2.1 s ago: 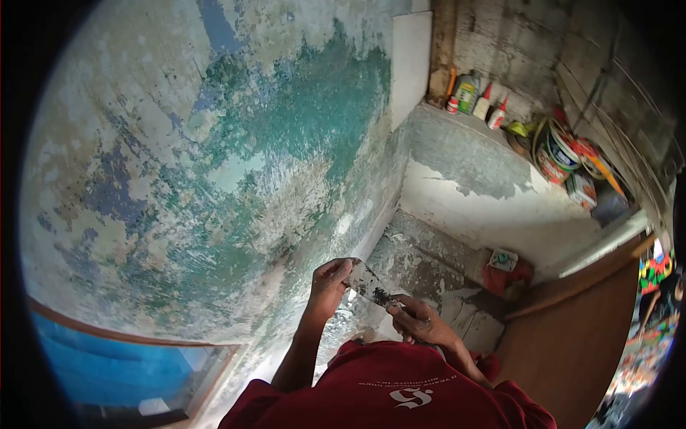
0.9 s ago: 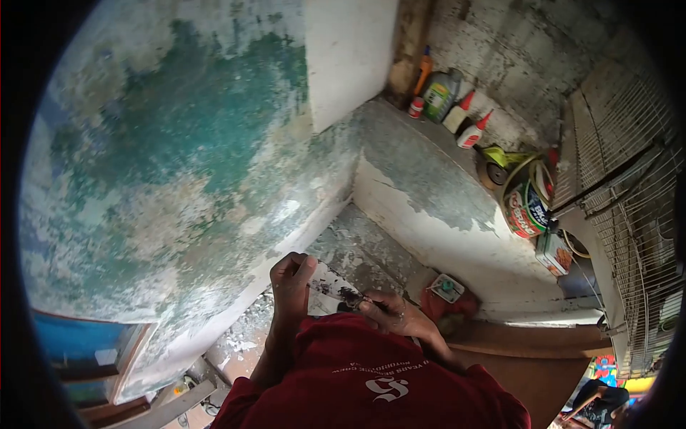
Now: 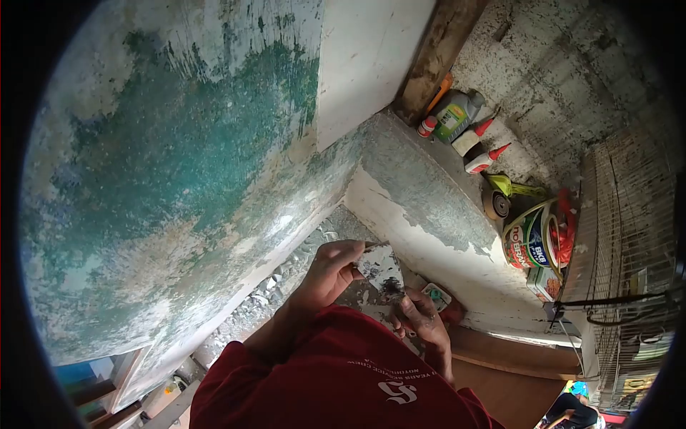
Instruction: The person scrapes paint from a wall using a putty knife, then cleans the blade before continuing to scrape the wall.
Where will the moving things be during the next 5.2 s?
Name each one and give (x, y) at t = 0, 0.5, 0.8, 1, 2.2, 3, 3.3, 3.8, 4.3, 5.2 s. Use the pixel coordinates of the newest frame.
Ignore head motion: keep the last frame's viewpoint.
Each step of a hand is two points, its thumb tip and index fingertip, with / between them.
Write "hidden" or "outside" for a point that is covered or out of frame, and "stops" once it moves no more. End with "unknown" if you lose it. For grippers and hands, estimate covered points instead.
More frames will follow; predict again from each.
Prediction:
metal putty knife: (392, 290) (381, 262) (404, 261) (405, 259) (426, 231) (427, 235) (427, 236) (423, 234) (427, 238) (427, 239)
left hand: (355, 245)/(374, 250) (355, 220)/(368, 216) (384, 239)/(399, 244) (388, 240)/(400, 247) (424, 227)/(426, 227) (422, 230)/(428, 230) stops
right hand: (403, 296)/(391, 308) (389, 279)/(384, 249) (407, 259)/(397, 247) (409, 255)/(401, 250) (420, 239)/(422, 237) (415, 237)/(423, 241) (414, 241)/(424, 243) (414, 239)/(422, 243) (417, 242)/(425, 246) (419, 243)/(426, 248)

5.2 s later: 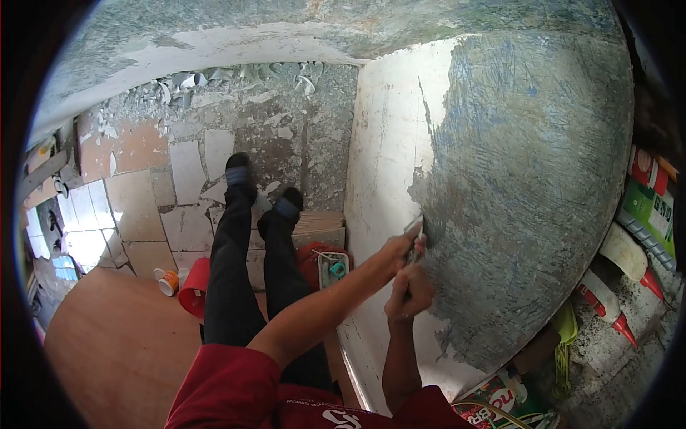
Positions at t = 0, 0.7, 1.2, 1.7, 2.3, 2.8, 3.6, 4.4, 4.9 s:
metal putty knife: (414, 255) (409, 261) (410, 266) (403, 255) (403, 268) (402, 265) (401, 247) (398, 236) (398, 250)
left hand: (418, 222)/(420, 233) (415, 226)/(417, 242) (415, 228)/(418, 244) (412, 219)/(413, 235) (412, 229)/(413, 246) (408, 224)/(411, 239) (410, 212)/(409, 228) (405, 203)/(407, 218) (407, 215)/(408, 229)
right hand: (404, 268)/(403, 284) (376, 280)/(390, 297) (376, 283)/(391, 298) (367, 270)/(382, 288) (369, 284)/(383, 302) (373, 277)/(386, 294) (370, 264)/(383, 281) (370, 247)/(382, 266) (371, 261)/(381, 281)

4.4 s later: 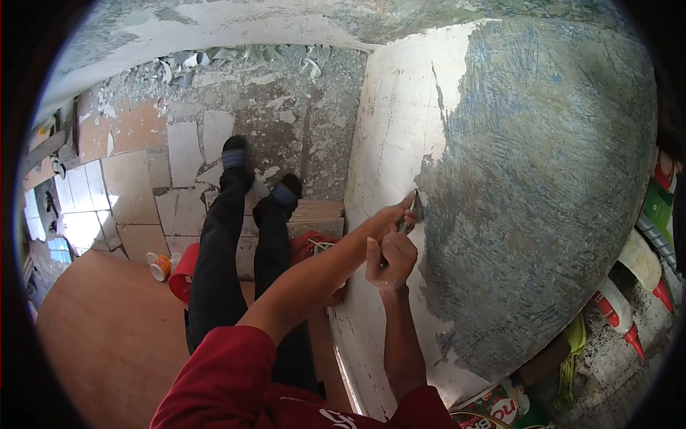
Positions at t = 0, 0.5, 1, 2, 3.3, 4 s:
metal putty knife: (403, 227) (403, 243) (404, 249) (404, 243) (413, 236) (402, 258)
left hand: (412, 193)/(413, 209) (413, 206)/(413, 221) (416, 211)/(411, 231) (418, 204)/(413, 224) (423, 198)/(424, 220) (431, 214)/(428, 230)
right hand: (373, 237)/(385, 260) (372, 252)/(383, 276) (369, 260)/(380, 282) (384, 253)/(386, 270) (372, 251)/(388, 273) (400, 279)/(411, 278)

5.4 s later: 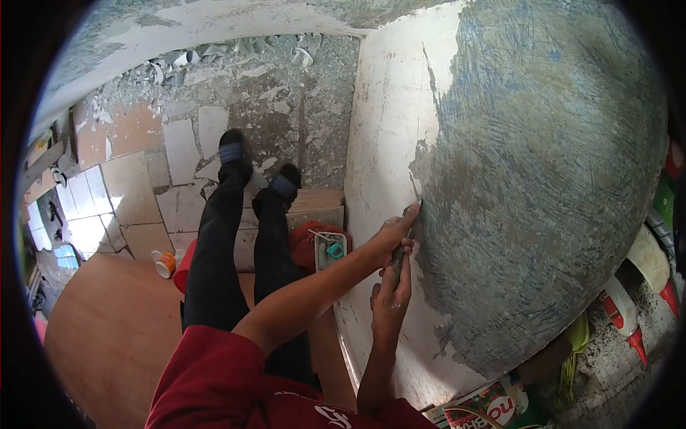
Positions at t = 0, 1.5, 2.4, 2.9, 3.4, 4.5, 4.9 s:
metal putty knife: (401, 248) (396, 235) (400, 238) (399, 248) (395, 234) (399, 242) (396, 224)
left hand: (417, 201)/(413, 225) (409, 230)/(403, 223) (411, 229)/(405, 230) (408, 240)/(403, 232) (406, 231)/(403, 228) (407, 235)/(400, 232) (405, 224)/(403, 216)
right hand: (391, 267)/(405, 247) (389, 249)/(392, 238) (393, 249)/(394, 240) (389, 258)/(391, 246) (390, 250)/(393, 239) (386, 254)/(391, 242) (390, 236)/(394, 224)

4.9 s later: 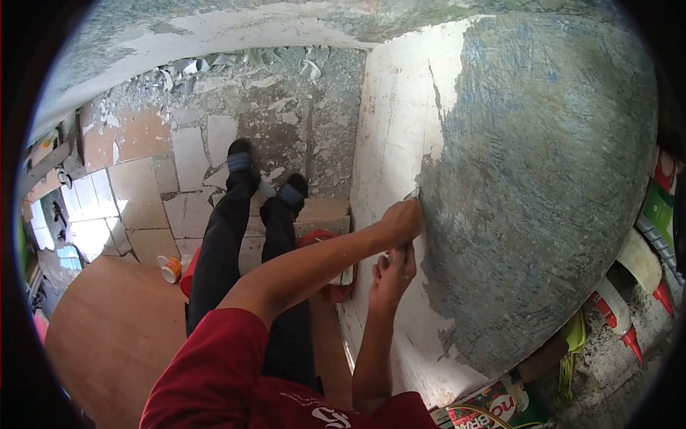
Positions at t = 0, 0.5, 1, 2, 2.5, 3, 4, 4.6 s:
metal putty knife: (403, 234) (402, 244) (397, 234) (396, 232) (398, 201) (395, 226) (397, 198) (401, 213)
left hand: (412, 234)/(409, 226) (409, 234)/(407, 226) (409, 225)/(405, 217) (404, 219)/(401, 211) (405, 194)/(403, 190) (399, 227)/(401, 202) (409, 193)/(408, 183) (416, 209)/(416, 187)
right hand: (399, 245)/(401, 234) (398, 252)/(396, 245) (393, 246)/(395, 235) (393, 240)/(394, 231) (394, 211)/(390, 207) (381, 240)/(384, 235) (379, 208)/(388, 200) (390, 224)/(397, 213)

